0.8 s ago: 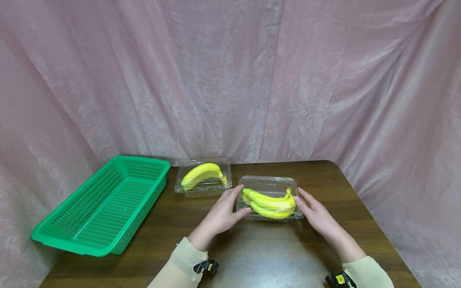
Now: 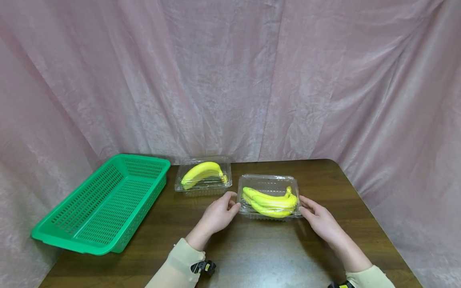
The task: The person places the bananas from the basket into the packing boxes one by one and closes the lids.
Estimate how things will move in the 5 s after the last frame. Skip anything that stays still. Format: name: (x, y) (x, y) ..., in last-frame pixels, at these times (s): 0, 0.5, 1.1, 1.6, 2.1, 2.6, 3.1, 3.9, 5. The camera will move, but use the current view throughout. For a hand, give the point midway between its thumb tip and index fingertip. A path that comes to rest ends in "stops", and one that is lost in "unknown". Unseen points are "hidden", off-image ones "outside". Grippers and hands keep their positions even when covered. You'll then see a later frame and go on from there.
left hand: (236, 200) (236, 207) (235, 210) (236, 213) (235, 212) (234, 212) (236, 212) (238, 200) (243, 205)
right hand: (295, 201) (296, 200) (296, 202) (296, 204) (297, 203) (296, 203) (296, 201) (296, 200) (288, 213)

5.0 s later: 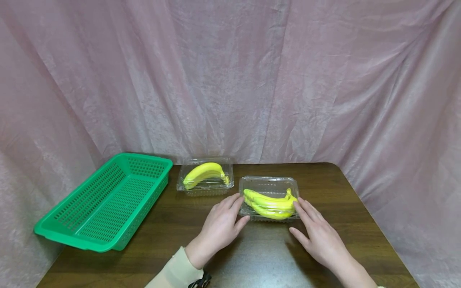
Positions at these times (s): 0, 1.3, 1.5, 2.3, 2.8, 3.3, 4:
clear plastic box with two bananas: (270, 199) (270, 199) (270, 198) (269, 192) (266, 186) (264, 182) (261, 177)
left hand: (245, 206) (251, 215) unknown
right hand: (289, 215) (286, 218) (286, 216) (284, 209) (281, 201) (279, 195) (276, 188)

